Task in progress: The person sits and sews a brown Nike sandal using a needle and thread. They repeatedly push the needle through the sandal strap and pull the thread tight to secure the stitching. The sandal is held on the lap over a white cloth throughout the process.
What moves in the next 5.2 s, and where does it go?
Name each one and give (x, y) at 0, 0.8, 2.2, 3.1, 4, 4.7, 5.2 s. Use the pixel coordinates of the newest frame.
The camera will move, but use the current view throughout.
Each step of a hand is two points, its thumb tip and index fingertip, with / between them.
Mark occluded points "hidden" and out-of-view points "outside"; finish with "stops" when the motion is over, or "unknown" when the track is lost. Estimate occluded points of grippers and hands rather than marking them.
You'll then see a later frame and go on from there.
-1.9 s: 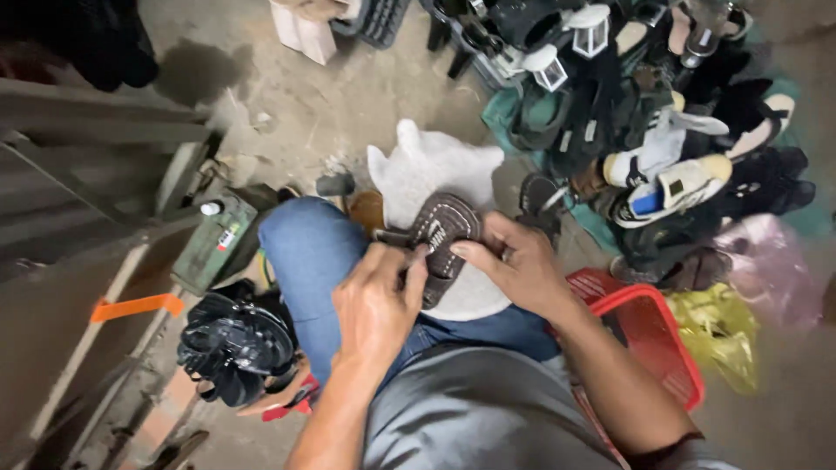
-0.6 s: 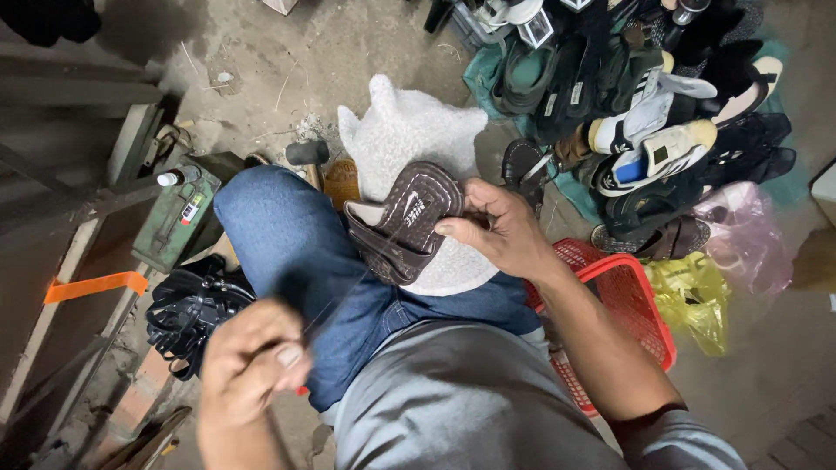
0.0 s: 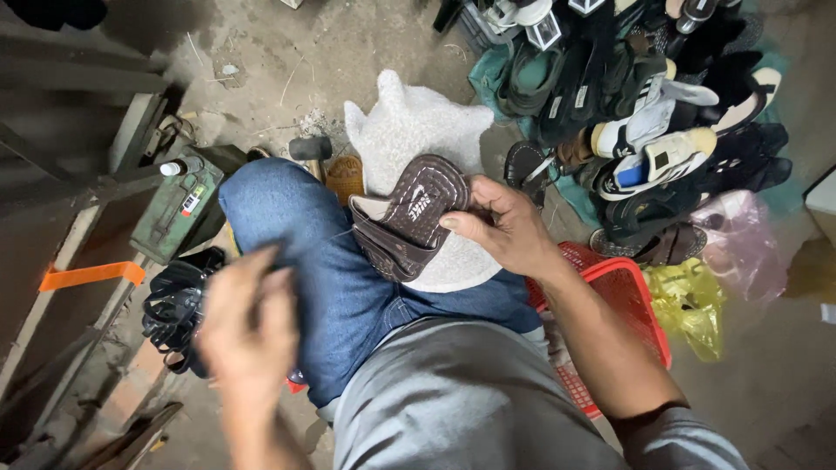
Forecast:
brown Nike sandal: (410, 219) (410, 220) (427, 208) (436, 275) (392, 270) (398, 256) (401, 266)
sewing awl needle: hidden hidden hidden (391, 316) hidden hidden (360, 295)
left hand: (278, 277)/(274, 253) (404, 243)/(418, 226) (417, 241)/(429, 233) (375, 229)/(366, 265) (306, 232)/(330, 273) (350, 268)/(355, 299) (380, 268)/(360, 303)
right hand: (443, 221)/(447, 213) (535, 147)/(524, 145) (494, 135)/(505, 170) (438, 324)/(441, 248) (382, 285)/(385, 246) (388, 269)/(402, 227) (318, 132)/(369, 147)

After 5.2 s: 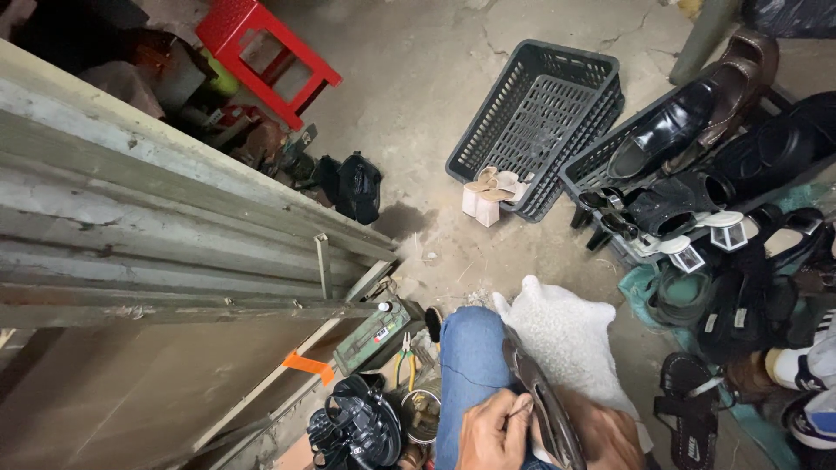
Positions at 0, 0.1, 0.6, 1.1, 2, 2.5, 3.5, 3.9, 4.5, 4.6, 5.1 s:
brown Nike sandal: (545, 405) (542, 406) (576, 392) (612, 389) (668, 381) (673, 389) (668, 381) (669, 383) (670, 387) (670, 386) (653, 420)
sewing awl needle: (507, 418) (515, 414) (483, 408) (450, 402) (463, 350) (514, 369) (564, 370) (568, 371) (570, 369) (570, 369) (557, 369)
dark sewing thread: (473, 379) (473, 380) (465, 379) hidden hidden hidden (488, 367) stops
left hand: (527, 399)/(505, 427) (529, 401)/(507, 427) (528, 402)/(519, 427) (476, 387)/(489, 403) (468, 375)/(464, 350) (505, 403)/(510, 374) (555, 400)/(560, 376) (557, 399)/(563, 374) (559, 397)/(565, 371) (559, 396)/(565, 372) (535, 392)/(558, 368)
right hand: (502, 292)/(534, 307) (505, 291)/(533, 308) (555, 397)/(563, 381) (584, 394)/(606, 367) (659, 390)/(683, 370) (674, 459)/(669, 398) (667, 393)/(689, 364) (665, 392)/(678, 364) (664, 396)/(681, 366) (664, 393)/(678, 365) (617, 415)/(596, 373)

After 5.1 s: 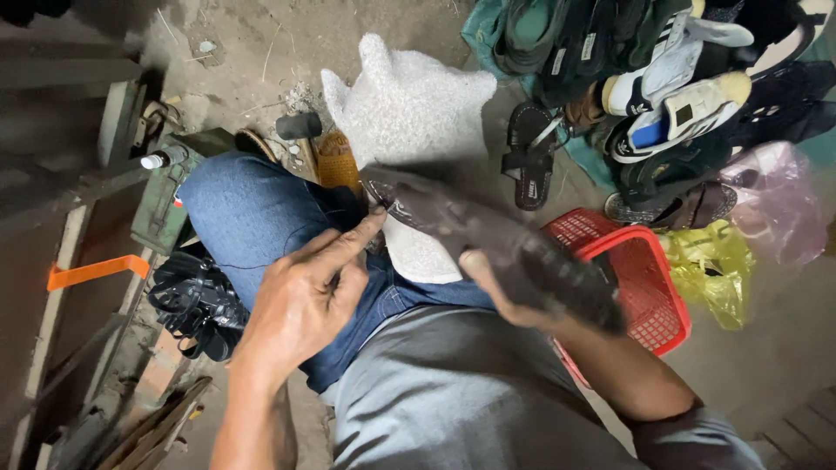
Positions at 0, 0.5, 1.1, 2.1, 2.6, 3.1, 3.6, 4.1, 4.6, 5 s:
brown Nike sandal: (494, 245) (435, 307) (444, 274) (419, 269) (404, 246) (422, 227) (424, 217) (424, 217) (426, 213) (429, 210)
sewing awl needle: (379, 219) hidden hidden hidden (360, 210) (358, 209) (361, 203) stops
left hand: (357, 261)/(380, 217) (353, 252)/(369, 227) (345, 249)/(354, 246) (345, 228)/(367, 209) (360, 230)/(382, 210) (356, 234)/(375, 203) (361, 229)/(381, 200) (365, 213)/(382, 198) (355, 227)/(341, 253) (355, 227)/(377, 217)
right hand: (455, 255)/(429, 203) (448, 295)/(413, 232) (477, 300)/(419, 237) (441, 271)/(404, 238) (444, 279)/(425, 253) (436, 240)/(433, 211) (438, 230)/(436, 203) (438, 233)/(433, 203) (440, 225)/(437, 198) (443, 224)/(442, 196)

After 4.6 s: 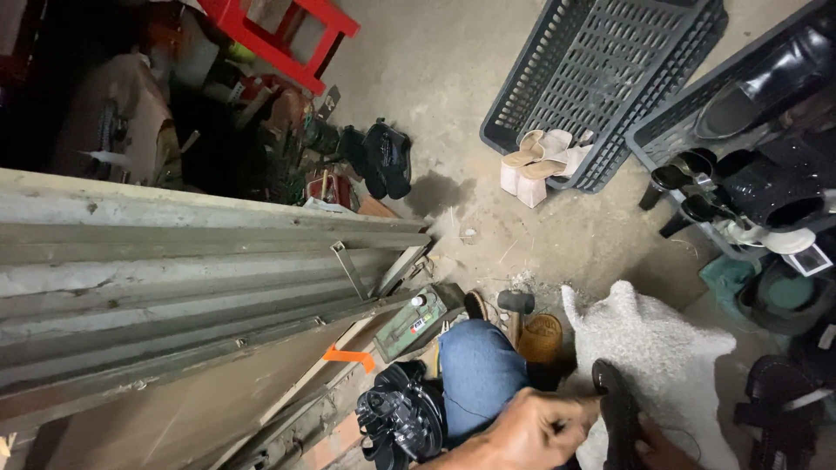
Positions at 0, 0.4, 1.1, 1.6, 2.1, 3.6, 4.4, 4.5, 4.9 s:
brown Nike sandal: (618, 420) (621, 418) (606, 415) (588, 423) (598, 459) (602, 453) (583, 442) (582, 439) (582, 433)
sewing awl needle: (588, 402) (589, 403) (576, 411) hidden hidden (592, 420) hidden hidden hidden
dark sewing thread: (648, 427) (648, 427) (648, 427) (648, 427) (662, 399) (626, 395) hidden hidden hidden
left hand: (576, 423)/(561, 441) (577, 424)/(599, 423) (587, 417)/(591, 409) (571, 418)/(575, 421) (577, 425)/(569, 436) (588, 426)/(574, 432) (563, 400)/(551, 397) (566, 410)/(560, 400) (563, 417)/(543, 401)
right hand: (633, 442)/(635, 409) (637, 443)/(641, 409) (625, 437)/(627, 411) (607, 458)/(604, 446) (702, 440)/(704, 427) (635, 431)/(627, 406) (632, 442)/(564, 387) (620, 439)/(562, 383) (596, 441)/(561, 381)

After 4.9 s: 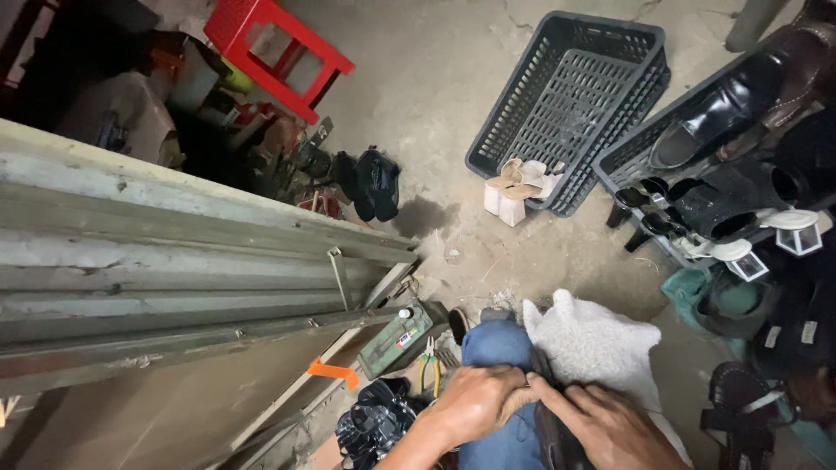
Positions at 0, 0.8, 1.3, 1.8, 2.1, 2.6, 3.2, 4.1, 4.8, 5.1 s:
brown Nike sandal: (556, 424) (552, 432) (554, 435) (554, 434) (558, 437) (574, 450) outside (576, 464) outside (583, 464)
sewing awl needle: hidden hidden hidden hidden hidden hidden (474, 401) (509, 405) (516, 404) (511, 413)
left hand: (539, 398)/(521, 390) (515, 409)/(507, 389) (522, 408)/(521, 409) (543, 405)/(509, 401) (545, 402)/(505, 403) (554, 408)/(522, 402) (505, 416)/(465, 414) (536, 424)/(495, 418) (553, 431)/(534, 383) (530, 410)/(537, 415)
right hand: (569, 433)/(536, 377) (564, 446)/(533, 382) (581, 428)/(536, 380) (579, 432)/(537, 383) (548, 468)/(536, 377) (590, 444)/(543, 385) (584, 429)/(541, 394) (559, 431)/(551, 389) (545, 395)/(547, 386) (568, 419)/(565, 383)

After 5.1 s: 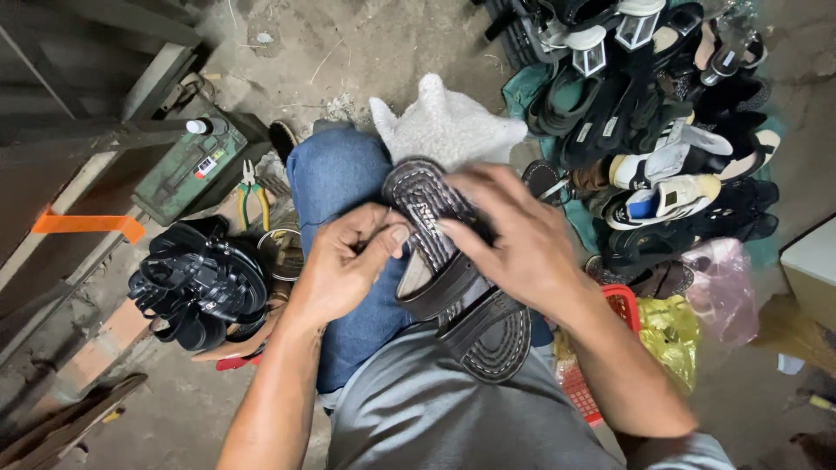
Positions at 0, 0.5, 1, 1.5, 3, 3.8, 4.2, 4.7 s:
brown Nike sandal: (457, 272) (455, 259) (441, 264) (445, 281) (495, 286) (452, 269) (444, 276) (444, 276)
sewing awl needle: (376, 235) (385, 249) (365, 287) (342, 238) (430, 241) (171, 365) (214, 300) (384, 246)
dark sewing thread: (345, 212) (343, 213) (343, 213) (478, 251) (334, 227) (361, 236) (375, 227) (471, 233)
left hand: (400, 228)/(407, 232) (408, 257)/(411, 267) (390, 269)/(369, 304) (371, 227)/(359, 242) (424, 243)/(432, 211) (217, 347)/(206, 357) (223, 283)/(217, 280) (375, 238)/(373, 228)
right hand: (447, 230)/(442, 191) (484, 319)/(493, 250) (463, 319)/(459, 252) (504, 264)/(510, 279) (552, 325)/(537, 341) (473, 330)/(464, 285) (499, 274)/(511, 258) (630, 277)/(614, 306)

